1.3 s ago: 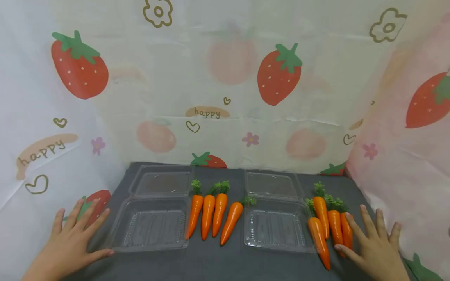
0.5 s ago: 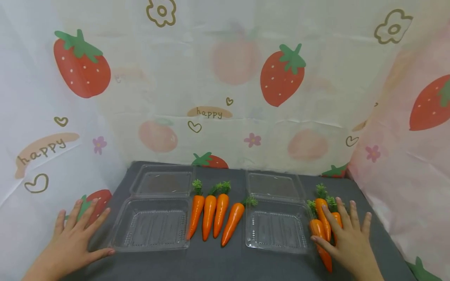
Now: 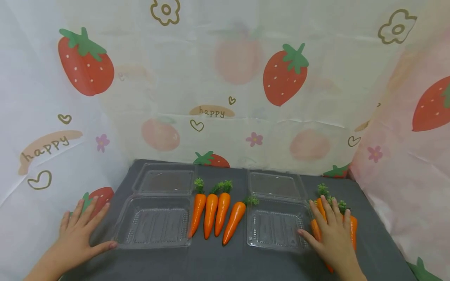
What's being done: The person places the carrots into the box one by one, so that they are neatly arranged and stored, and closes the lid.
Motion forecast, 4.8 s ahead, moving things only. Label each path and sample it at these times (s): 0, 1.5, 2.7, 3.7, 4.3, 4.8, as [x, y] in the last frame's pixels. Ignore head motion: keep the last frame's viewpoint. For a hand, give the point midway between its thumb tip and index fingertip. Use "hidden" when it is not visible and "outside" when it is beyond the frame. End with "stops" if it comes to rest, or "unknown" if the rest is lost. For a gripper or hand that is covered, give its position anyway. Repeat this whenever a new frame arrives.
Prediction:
left hand: [119, 217] [119, 213] [125, 219] [130, 222] stops
right hand: [295, 211] [257, 201] [221, 204] [209, 213] stops

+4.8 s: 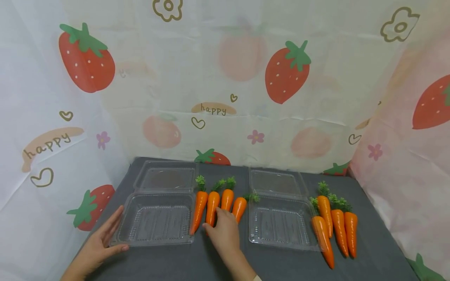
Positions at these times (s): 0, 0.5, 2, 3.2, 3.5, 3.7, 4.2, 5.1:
orange toy carrot: [212, 209] [213, 209] [213, 209] [208, 196] [205, 195] [200, 196] [185, 202] [171, 213]
right hand: [209, 211] [209, 209] [211, 211] [211, 205] [210, 203] [207, 203] [197, 205] [186, 210]

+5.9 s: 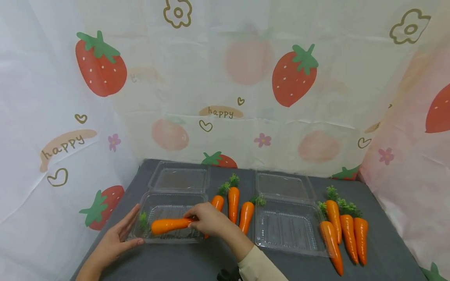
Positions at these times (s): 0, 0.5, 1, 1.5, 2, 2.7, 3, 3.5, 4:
right hand: [185, 217] [182, 224] [181, 228] [180, 228] [179, 220] [197, 207] [205, 204] [214, 202] [215, 200]

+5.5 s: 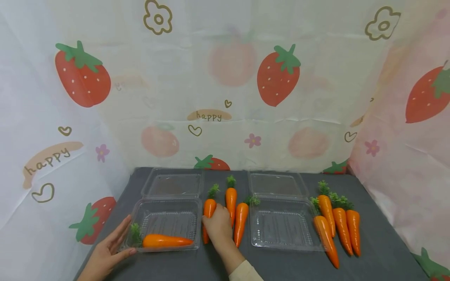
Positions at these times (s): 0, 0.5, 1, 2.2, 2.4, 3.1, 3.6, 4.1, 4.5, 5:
orange toy carrot: [208, 218] [212, 215] [210, 212] [190, 209] [185, 209] [172, 216] [167, 220] [168, 224] [168, 228] [168, 229]
right hand: [207, 208] [212, 204] [209, 200] [188, 201] [183, 202] [171, 209] [167, 213] [166, 217] [166, 220] [166, 221]

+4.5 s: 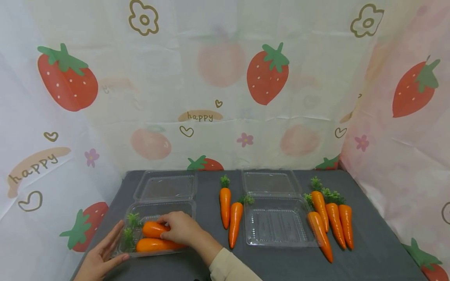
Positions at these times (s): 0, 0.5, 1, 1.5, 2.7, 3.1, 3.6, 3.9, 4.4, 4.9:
right hand: [160, 223] [160, 224] [161, 224] [160, 224] [163, 220] [173, 214] [186, 206] [195, 199] [204, 191] [212, 186]

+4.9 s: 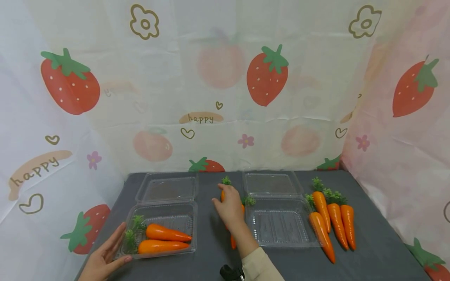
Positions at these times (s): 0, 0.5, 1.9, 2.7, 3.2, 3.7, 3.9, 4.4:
orange toy carrot: [225, 204] [225, 206] [218, 209] [219, 204] [216, 203] [213, 204] [210, 203] [198, 201]
right hand: [213, 188] [219, 187] [215, 193] [214, 187] [212, 188] [208, 188] [205, 188] [191, 188]

